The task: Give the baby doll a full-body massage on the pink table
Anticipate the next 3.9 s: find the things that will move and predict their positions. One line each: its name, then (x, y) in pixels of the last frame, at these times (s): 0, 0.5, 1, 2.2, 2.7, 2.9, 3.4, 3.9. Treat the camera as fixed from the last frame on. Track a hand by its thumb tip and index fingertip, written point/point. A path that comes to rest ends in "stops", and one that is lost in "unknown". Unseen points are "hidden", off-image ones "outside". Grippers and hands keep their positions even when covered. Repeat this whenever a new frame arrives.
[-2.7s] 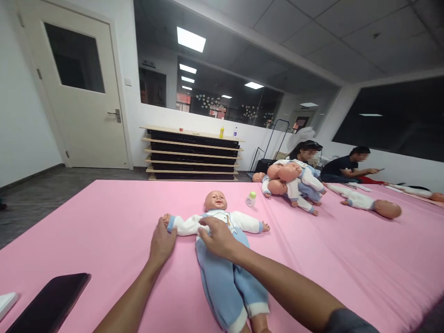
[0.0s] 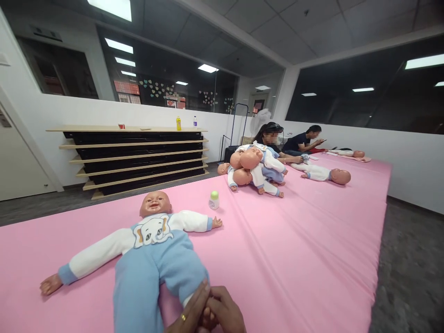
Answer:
right hand: (201, 321)/(195, 311) (202, 315)/(190, 308) (205, 305)/(195, 319) (204, 301)/(200, 310) (207, 303)/(204, 320) (212, 295)/(203, 314) (212, 298)/(214, 317) (213, 297)/(213, 317)

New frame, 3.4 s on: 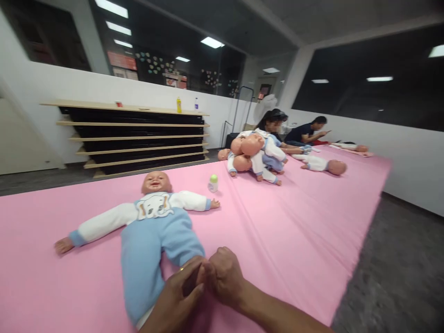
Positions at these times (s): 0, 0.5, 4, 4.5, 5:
baby doll in blue and white elephant romper: (157, 225) (157, 228) hidden (151, 232) (147, 234)
left hand: (209, 281)/(213, 266) (204, 273)/(211, 261) unknown

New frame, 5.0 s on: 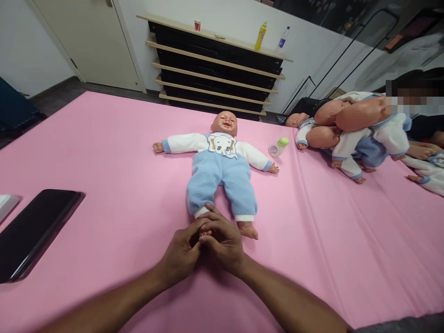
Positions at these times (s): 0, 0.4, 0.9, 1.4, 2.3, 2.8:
baby doll in blue and white elephant romper: (221, 165) (224, 164) (222, 163) (223, 164) (224, 165) (230, 169)
left hand: (208, 236)/(216, 220) (208, 238)/(215, 220) (207, 238)/(213, 219) (209, 239)/(213, 220) (209, 239)/(215, 218) (213, 249)/(219, 230)
right hand: (201, 237)/(201, 233) (202, 233)/(206, 234) (208, 234)/(204, 236) (204, 237)/(206, 236) (213, 228)/(204, 234) (211, 244)/(214, 215)

